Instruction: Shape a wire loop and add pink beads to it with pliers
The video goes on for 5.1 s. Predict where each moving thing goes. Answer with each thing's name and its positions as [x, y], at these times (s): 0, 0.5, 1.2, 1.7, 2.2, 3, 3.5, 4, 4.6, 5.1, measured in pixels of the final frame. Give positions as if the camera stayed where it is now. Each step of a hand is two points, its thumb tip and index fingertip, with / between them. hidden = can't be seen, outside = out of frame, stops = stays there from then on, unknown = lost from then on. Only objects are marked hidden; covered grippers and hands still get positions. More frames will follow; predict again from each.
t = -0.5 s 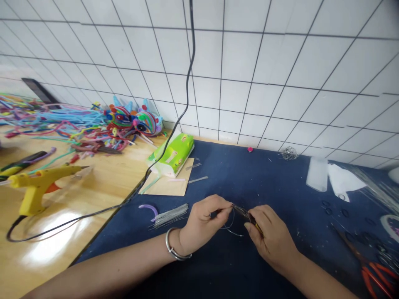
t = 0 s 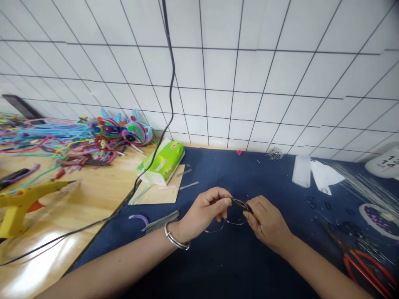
thin wire loop with pink beads: [226, 216] [226, 216] [220, 211] [222, 207] [221, 208] [220, 214] [225, 218] [226, 213] [226, 218] [224, 217]
left hand: [230, 200]/[231, 201] [228, 204]/[228, 208] [223, 199]/[224, 201] [224, 204]/[225, 204] [224, 203]/[228, 199] [221, 199]/[222, 203] [225, 207]/[226, 212] [225, 201]/[228, 199] [224, 203]/[232, 198] [224, 204]/[233, 199]
right hand: [247, 213]/[245, 210] [245, 215]/[245, 213] [246, 212]/[245, 210] [240, 219]/[240, 219] [243, 213]/[241, 222] [247, 212]/[247, 205] [243, 219]/[245, 213] [246, 211]/[250, 206] [244, 214]/[247, 205] [242, 215]/[245, 211]

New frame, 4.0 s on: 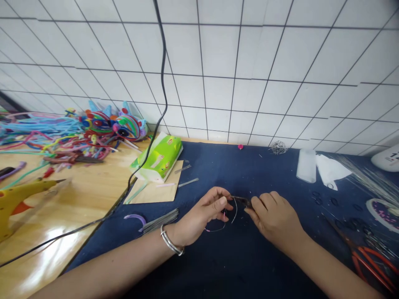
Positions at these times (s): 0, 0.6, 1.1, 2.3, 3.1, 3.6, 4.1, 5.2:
thin wire loop with pink beads: [229, 213] [229, 219] [227, 219] [224, 214] [230, 219] [231, 222] [229, 223] [223, 218]
small dark pliers with yellow-trimmed handles: [247, 203] [244, 206] [245, 208] [253, 200] [242, 209] [241, 209] [244, 210] [247, 205]
left hand: [227, 201]/[231, 198] [227, 204]/[236, 198] [227, 205]/[237, 198] [223, 198]/[226, 201] [226, 203]/[227, 207] [226, 203]/[228, 209] [228, 206]/[225, 213] [223, 207]/[231, 209]
right hand: [250, 211]/[255, 204] [249, 213]/[252, 203] [246, 215]/[249, 209] [251, 209]/[252, 202] [244, 219]/[242, 212] [245, 218]/[240, 213] [249, 217]/[246, 211] [251, 212]/[250, 203]

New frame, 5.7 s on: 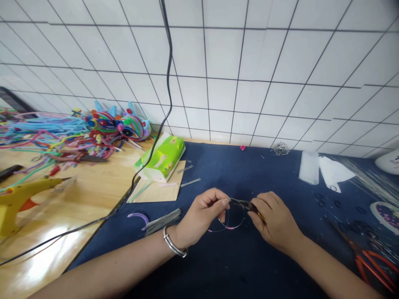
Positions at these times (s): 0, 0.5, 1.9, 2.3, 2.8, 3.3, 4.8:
small dark pliers with yellow-trimmed handles: [249, 206] [246, 210] [245, 210] [245, 212] [244, 212] [244, 214] [245, 210]
left hand: [227, 200]/[229, 206] [228, 204]/[229, 207] [229, 206]/[230, 209] [226, 207]/[228, 210] [226, 207]/[228, 211] [229, 207]/[227, 214] [229, 201]/[231, 204]
right hand: [253, 212]/[252, 205] [247, 219]/[246, 211] [249, 218]/[246, 211] [247, 220]/[246, 211] [247, 220]/[244, 213] [247, 221]/[243, 218] [248, 217]/[247, 212]

